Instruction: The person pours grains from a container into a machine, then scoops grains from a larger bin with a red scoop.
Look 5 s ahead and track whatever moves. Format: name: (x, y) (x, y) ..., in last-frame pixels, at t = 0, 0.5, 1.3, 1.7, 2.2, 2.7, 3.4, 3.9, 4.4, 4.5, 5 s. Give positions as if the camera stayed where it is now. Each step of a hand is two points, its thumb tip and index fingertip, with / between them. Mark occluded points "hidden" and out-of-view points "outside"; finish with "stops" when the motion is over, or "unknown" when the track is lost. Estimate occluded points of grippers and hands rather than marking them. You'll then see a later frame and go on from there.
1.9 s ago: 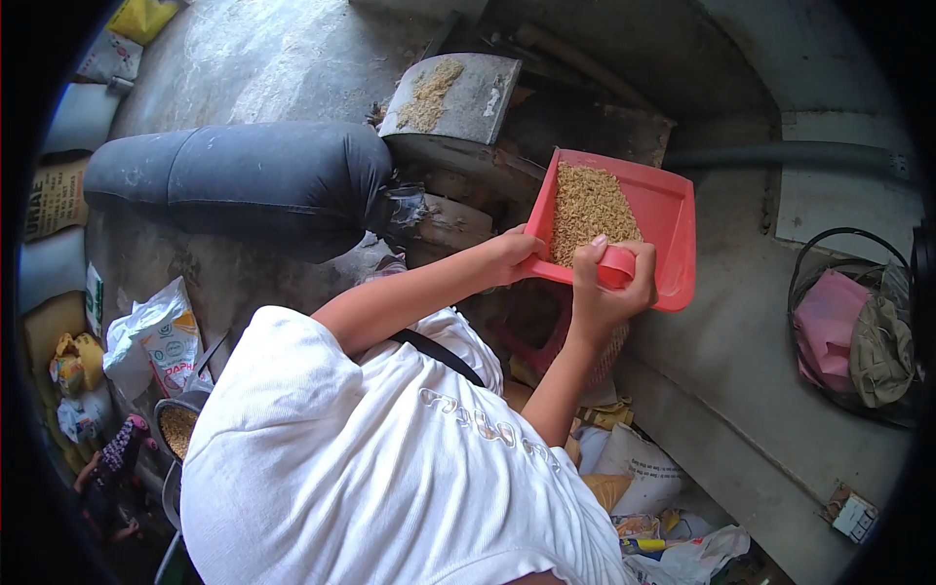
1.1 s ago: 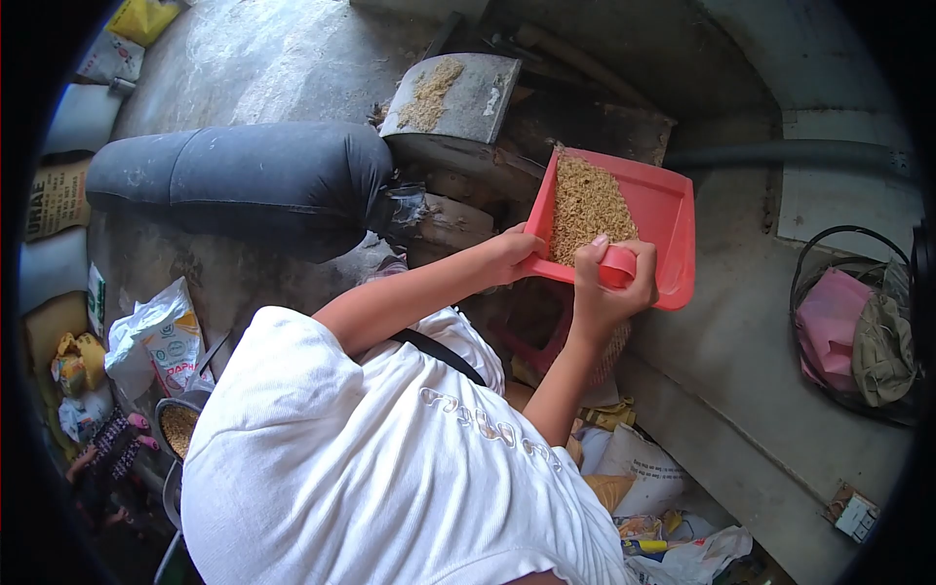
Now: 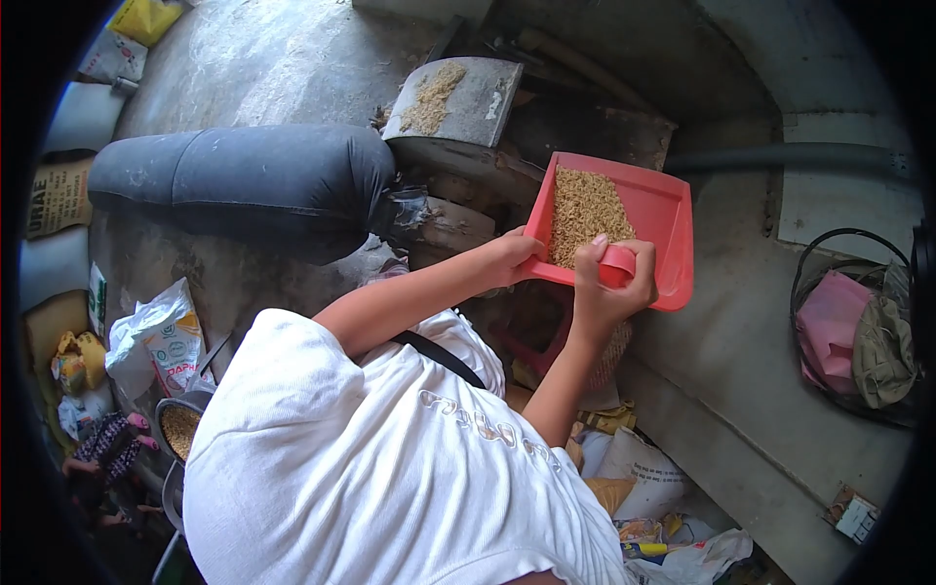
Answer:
left hand: (548, 252)/(556, 233) (545, 253)/(550, 230) (545, 250)/(552, 230) (546, 250)/(553, 231) (544, 252)/(550, 232) (544, 226)/(533, 214) (548, 208)/(546, 200) (550, 203)/(547, 199) (561, 208)/(557, 201) stops
right hand: (604, 241)/(615, 255) (604, 237)/(616, 251) (605, 241)/(620, 256) (611, 241)/(621, 255) (617, 242)/(624, 255) (621, 243)/(634, 259) (627, 246)/(639, 259) (621, 243)/(665, 261) (639, 265)/(650, 274) stops

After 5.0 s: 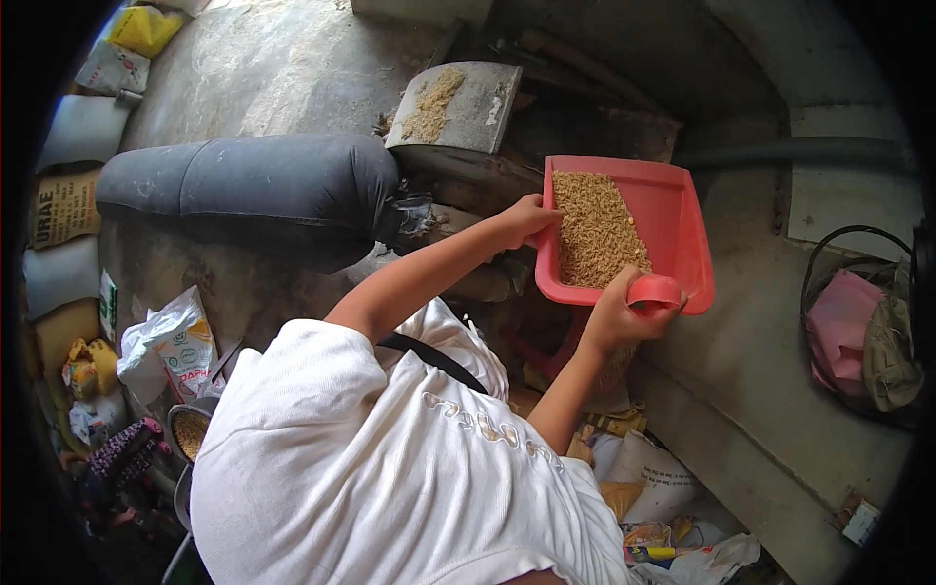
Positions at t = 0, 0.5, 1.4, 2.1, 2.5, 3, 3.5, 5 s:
right hand: (639, 271)/(652, 282) (642, 262)/(658, 272) (642, 250)/(660, 260) (645, 253)/(665, 263) (645, 253)/(663, 263) (645, 259)/(660, 271) (644, 271)/(657, 280) (620, 250)/(647, 257)

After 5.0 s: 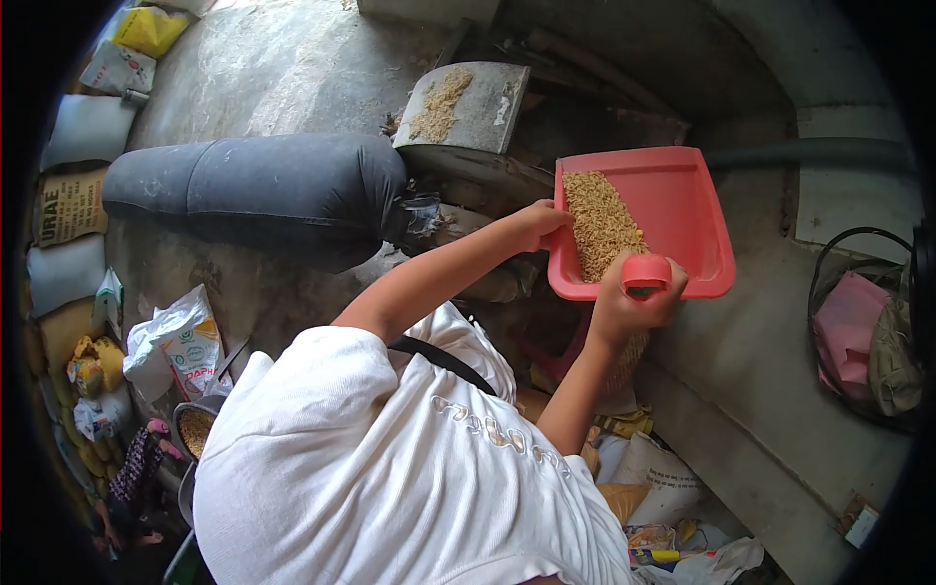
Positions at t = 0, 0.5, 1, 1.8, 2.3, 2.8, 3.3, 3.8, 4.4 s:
right hand: (628, 252)/(655, 259) (622, 253)/(653, 256) (623, 250)/(654, 253) (646, 250)/(660, 259) (627, 243)/(659, 245) (639, 236)/(660, 246) unknown

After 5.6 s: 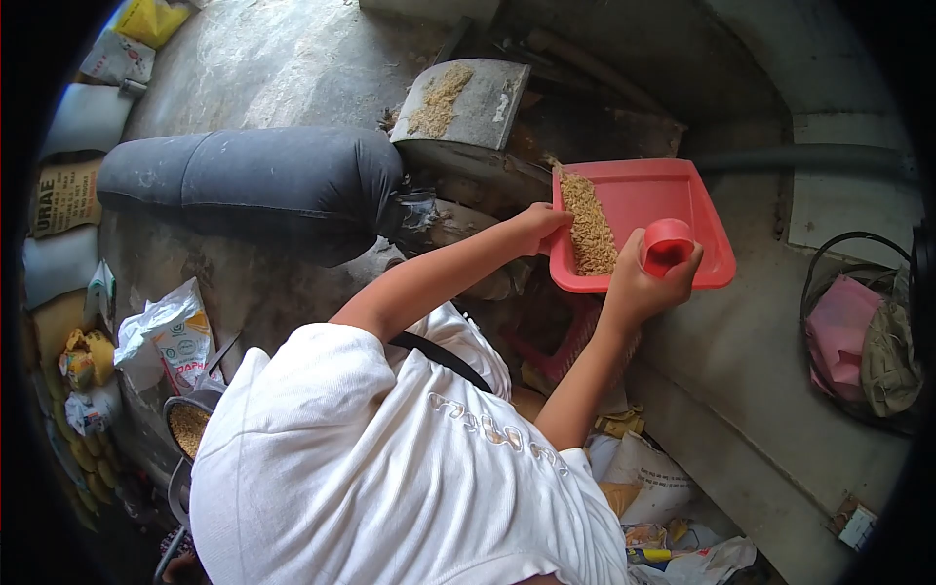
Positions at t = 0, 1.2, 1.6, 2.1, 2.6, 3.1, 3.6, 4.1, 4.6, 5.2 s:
right hand: (641, 231)/(667, 237) (643, 230)/(667, 238) (646, 231)/(670, 238) (647, 227)/(671, 234) (653, 225)/(674, 235) (649, 221)/(678, 227) (649, 222)/(685, 224) stops

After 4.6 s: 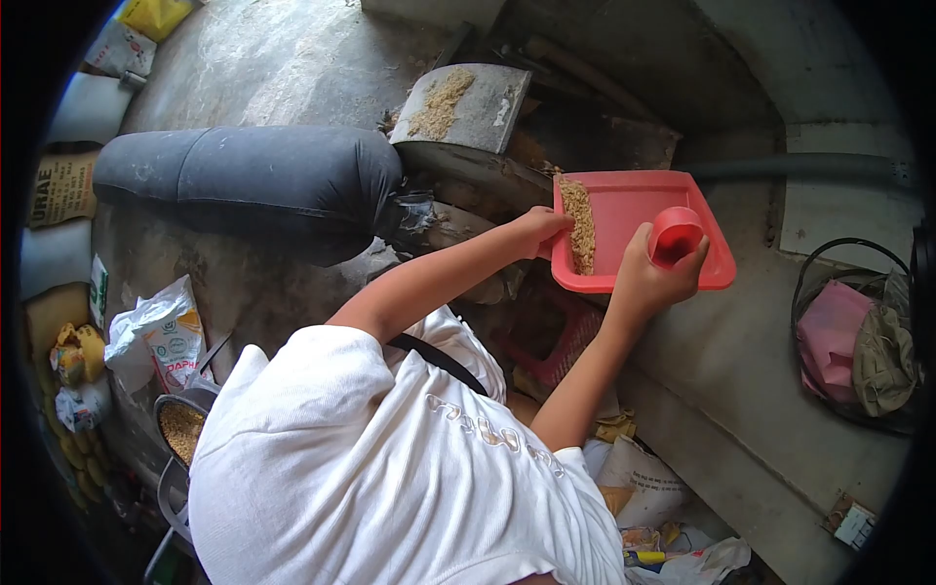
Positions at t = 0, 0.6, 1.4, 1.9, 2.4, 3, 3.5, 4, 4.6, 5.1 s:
red plastic scoop: (639, 231) (642, 232) (644, 229) (645, 228) (645, 226) (647, 228) (651, 223) stops
left hand: (575, 220)/(577, 224) (577, 221)/(579, 224) (578, 218)/(582, 222) (579, 218)/(582, 222) (579, 217)/(582, 222) (581, 218)/(584, 224) (586, 212)/(587, 219) stops

